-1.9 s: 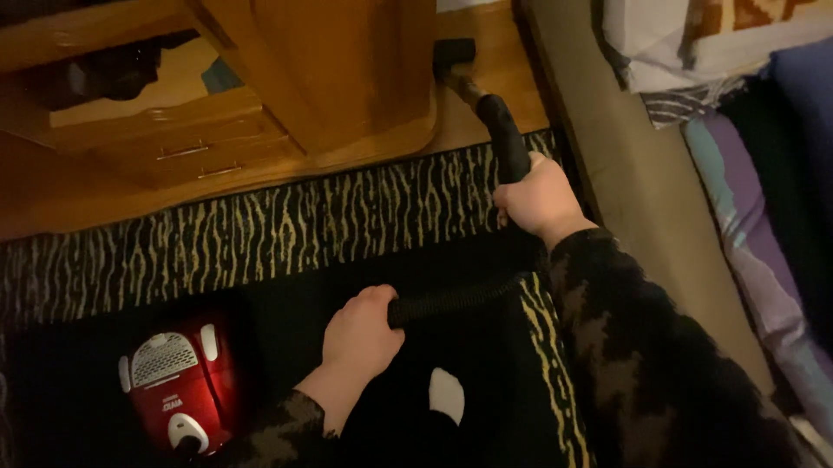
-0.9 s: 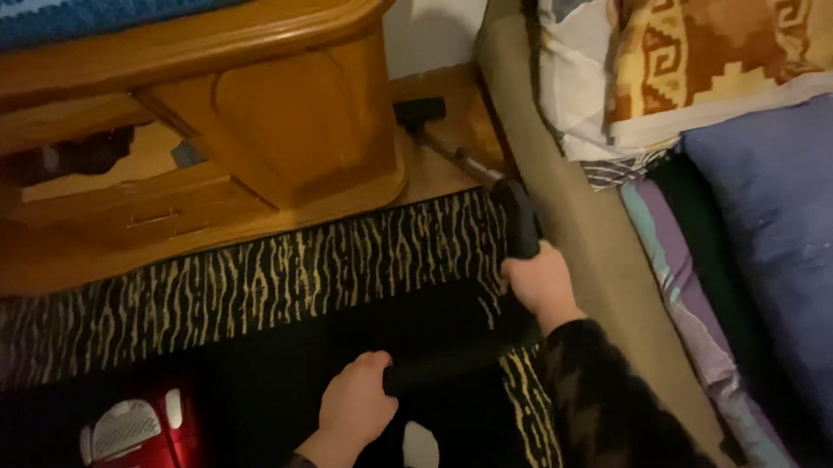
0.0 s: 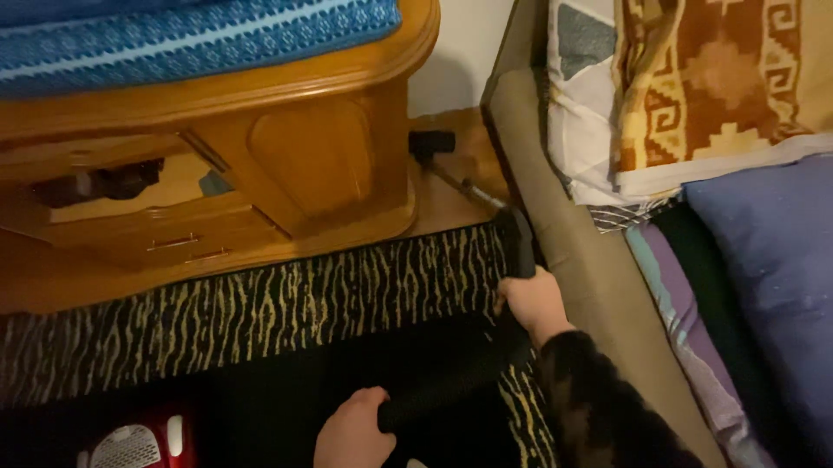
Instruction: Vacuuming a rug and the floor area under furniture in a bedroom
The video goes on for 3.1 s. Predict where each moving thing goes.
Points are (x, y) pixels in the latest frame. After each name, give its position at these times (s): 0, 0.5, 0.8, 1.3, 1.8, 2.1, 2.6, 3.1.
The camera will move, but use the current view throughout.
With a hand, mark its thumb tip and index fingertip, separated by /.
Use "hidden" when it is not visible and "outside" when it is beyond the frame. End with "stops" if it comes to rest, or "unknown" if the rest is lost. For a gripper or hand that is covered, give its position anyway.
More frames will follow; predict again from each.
vacuum cleaner wand with hose and floor nozzle: (500, 208) (499, 294) (485, 332) (488, 406) outside outside outside outside
left hand: (386, 432)/(391, 405) outside/(347, 448) outside outside outside outside outside outside
right hand: (507, 294)/(510, 287) (504, 390)/(516, 383) (482, 433)/(494, 422) outside outside outside outside outside

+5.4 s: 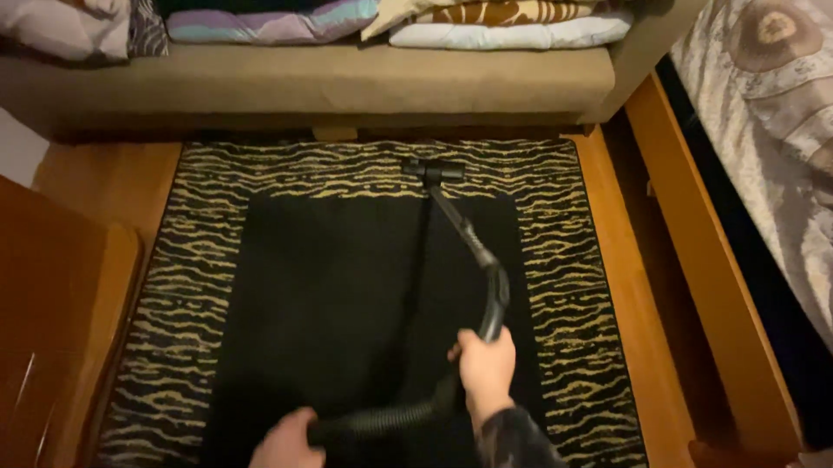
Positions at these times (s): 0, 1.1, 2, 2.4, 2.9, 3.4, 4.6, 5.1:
vacuum cleaner wand with hose and floor nozzle: (484, 257) (442, 267) (437, 200) (454, 237) (457, 333) (482, 394) (604, 220) (607, 299)
left hand: (309, 439)/(317, 413) (417, 388)/(404, 368) (421, 286)/(408, 272) (443, 327)/(437, 324) (421, 437)/(422, 432) outside/(417, 464) (582, 292)/(565, 295) (571, 390)/(561, 383)
right hand: (463, 339)/(470, 340) (407, 351)/(419, 353) (407, 246)/(421, 242) (428, 285)/(437, 283) (417, 391)/(428, 387) (424, 454)/(443, 450) (563, 255)/(571, 257) (562, 337)/(570, 345)

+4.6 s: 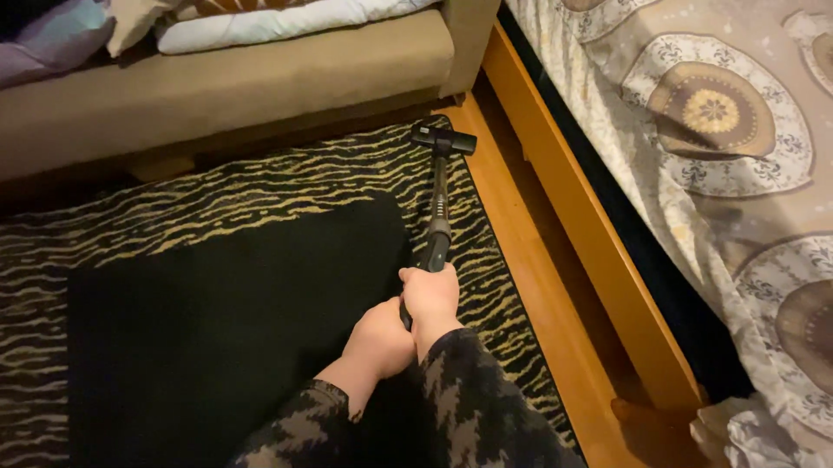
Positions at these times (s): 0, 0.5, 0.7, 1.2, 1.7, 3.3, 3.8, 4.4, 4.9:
vacuum cleaner wand with hose and floor nozzle: (439, 226) (459, 317) (450, 380) outside outside (324, 453) (379, 299) (455, 195) (475, 209)
left hand: (421, 325)/(414, 324) (427, 447)/(423, 434) outside outside outside outside (313, 407)/(319, 409) (449, 255)/(443, 258) (472, 269)/(471, 273)
right hand: (404, 277)/(418, 274) (420, 376)/(434, 379) (400, 438)/(417, 440) outside outside outside (348, 314)/(354, 321) (433, 199)/(458, 211) (452, 223)/(478, 223)

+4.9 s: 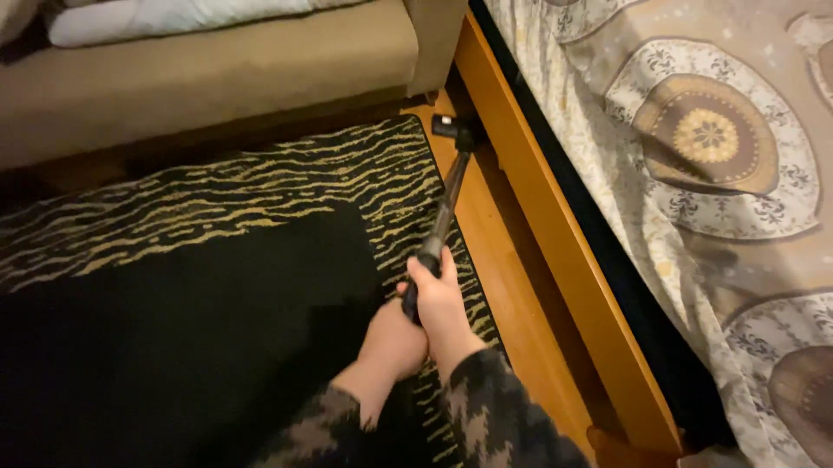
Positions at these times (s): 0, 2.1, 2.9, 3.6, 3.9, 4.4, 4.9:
vacuum cleaner wand with hose and floor nozzle: (435, 242) outside outside outside (449, 461) (400, 446) (450, 395)
left hand: (427, 316)/(428, 317) outside outside outside outside outside outside
right hand: (407, 259)/(441, 252) outside outside outside/(379, 467) outside/(418, 441) outside/(370, 427) (398, 433)/(419, 385)

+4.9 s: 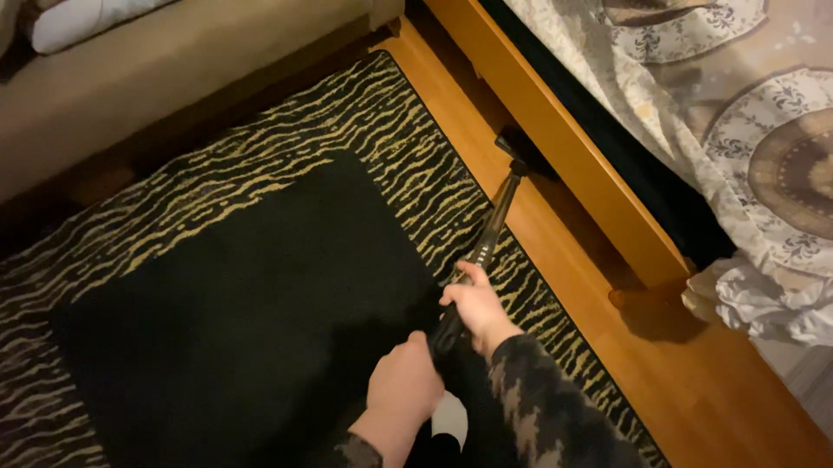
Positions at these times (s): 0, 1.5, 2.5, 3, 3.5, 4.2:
vacuum cleaner wand with hose and floor nozzle: (480, 259) (436, 228) (402, 151) (417, 150) (395, 182) (316, 210)
left hand: (424, 372)/(422, 365) (426, 323)/(402, 343) (403, 210)/(399, 227) (432, 214)/(424, 215) (394, 253)/(388, 253) (285, 257)/(292, 278)
right hand: (445, 299)/(452, 265) (402, 272)/(405, 248) (379, 171)/(389, 157) (412, 163)/(413, 152) (411, 205)/(386, 181) (335, 222)/(314, 201)

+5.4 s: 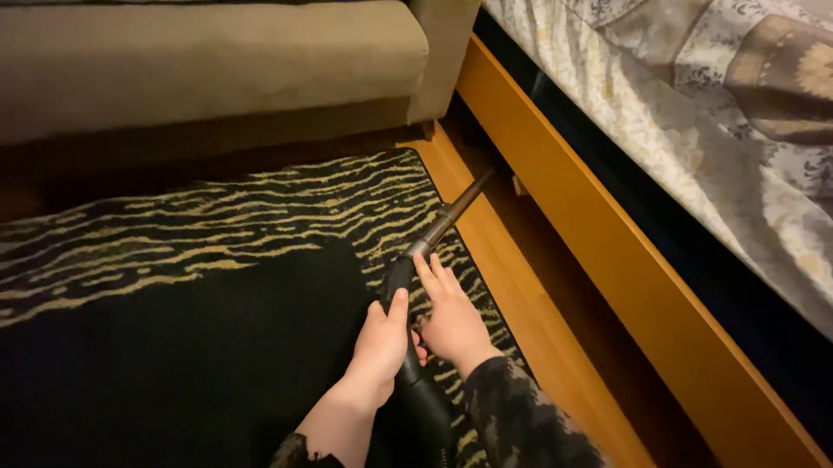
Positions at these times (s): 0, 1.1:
vacuum cleaner wand with hose and floor nozzle: (420, 248) (300, 316)
left hand: (400, 291)/(406, 311) (234, 344)/(234, 389)
right hand: (438, 325)/(415, 253) (343, 339)/(319, 294)

